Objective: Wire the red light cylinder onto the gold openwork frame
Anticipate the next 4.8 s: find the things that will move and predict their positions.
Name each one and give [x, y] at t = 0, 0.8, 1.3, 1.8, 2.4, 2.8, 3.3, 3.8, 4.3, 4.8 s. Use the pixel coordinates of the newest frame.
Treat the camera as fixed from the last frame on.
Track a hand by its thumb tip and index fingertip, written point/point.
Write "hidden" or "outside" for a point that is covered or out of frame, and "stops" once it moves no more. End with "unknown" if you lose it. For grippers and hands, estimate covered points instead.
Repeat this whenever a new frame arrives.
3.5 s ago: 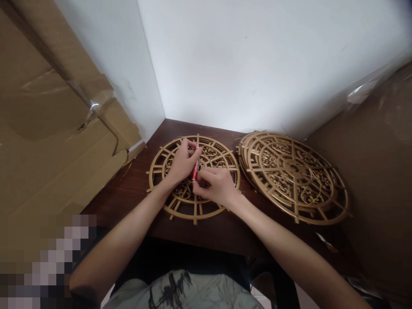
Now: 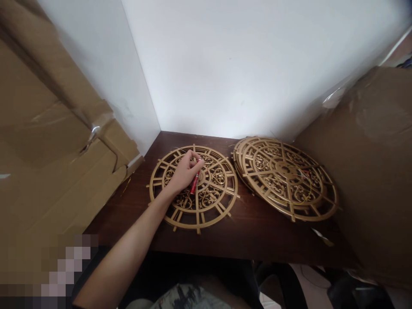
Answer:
red cylinder: [194, 182] [194, 183] [195, 183] [195, 183] [195, 183] [189, 178] [182, 171] stops
left hand: [206, 161]/[200, 161] [207, 163]/[202, 163] [206, 163]/[201, 163] [206, 163]/[201, 163] [206, 163]/[201, 163] [198, 156]/[192, 157] [184, 150]/[180, 152] [187, 151]/[183, 153] [191, 152]/[188, 154] [189, 153]/[191, 152]

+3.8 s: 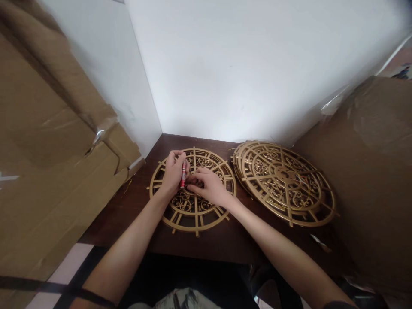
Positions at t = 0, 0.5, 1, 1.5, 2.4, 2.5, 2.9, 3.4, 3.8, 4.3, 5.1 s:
left hand: [187, 154]/[184, 156] [191, 156]/[188, 157] [190, 157]/[192, 156] [188, 156]/[183, 150] [191, 155]/[186, 164] [190, 155]/[187, 165] [194, 158]/[189, 162] [188, 157]/[182, 160] [193, 153]/[193, 162] [192, 157]/[193, 161] [198, 161]/[198, 165]
right hand: [188, 187]/[188, 185] [200, 170]/[197, 172] [212, 164]/[211, 161] [214, 166]/[210, 167] [202, 173]/[196, 174] [202, 172]/[196, 172] [203, 171]/[200, 177] [199, 177]/[197, 180] [200, 178]/[196, 182] [201, 178]/[197, 182] [200, 183]/[196, 187]

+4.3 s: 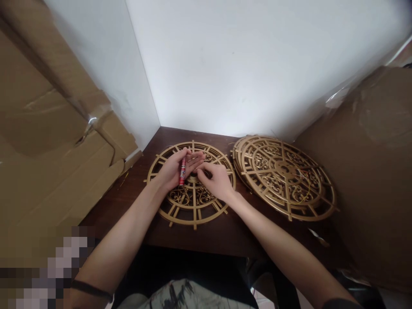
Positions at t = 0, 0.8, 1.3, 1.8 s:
left hand: [190, 150]/[191, 154] [196, 154]/[196, 158] [199, 153]/[198, 159] [205, 157]/[202, 161]
right hand: [199, 171]/[195, 175] [197, 176]/[193, 180] [208, 160]/[202, 158] [204, 163]/[203, 161]

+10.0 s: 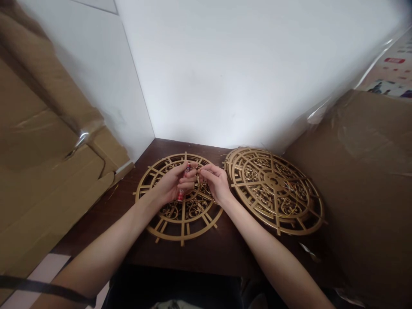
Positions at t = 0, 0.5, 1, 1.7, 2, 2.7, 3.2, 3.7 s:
red cylinder: [183, 185] [182, 186] [182, 187] [182, 189] [182, 189] [175, 182] [178, 178] [180, 181]
left hand: [190, 162]/[196, 167] [196, 170]/[193, 168] [197, 171]/[197, 168] [197, 172]/[198, 168] [198, 173]/[198, 169] [185, 162]/[183, 160] [180, 159]/[178, 161] [181, 160]/[176, 160]
right hand: [201, 171]/[200, 172] [197, 172]/[196, 169] [198, 170]/[198, 170] [199, 170]/[198, 169] [199, 170]/[198, 170] [188, 185]/[184, 186] [184, 193]/[185, 195] [184, 194]/[188, 196]

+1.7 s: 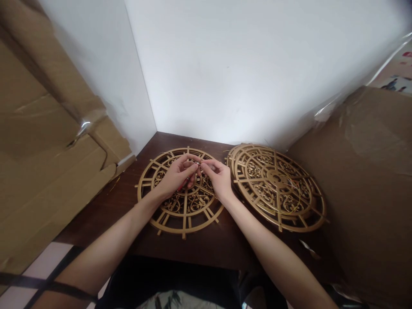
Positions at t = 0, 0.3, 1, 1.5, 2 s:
red cylinder: [184, 183] [184, 182] [178, 175] [181, 172] [182, 175]
left hand: [200, 166]/[201, 162] [201, 167]/[201, 163] [188, 155]/[186, 154] [183, 152]/[180, 154] [184, 153]/[178, 154]
right hand: [202, 165]/[201, 164] [202, 165]/[201, 164] [190, 179]/[187, 180] [186, 187]/[187, 189] [186, 187]/[190, 190]

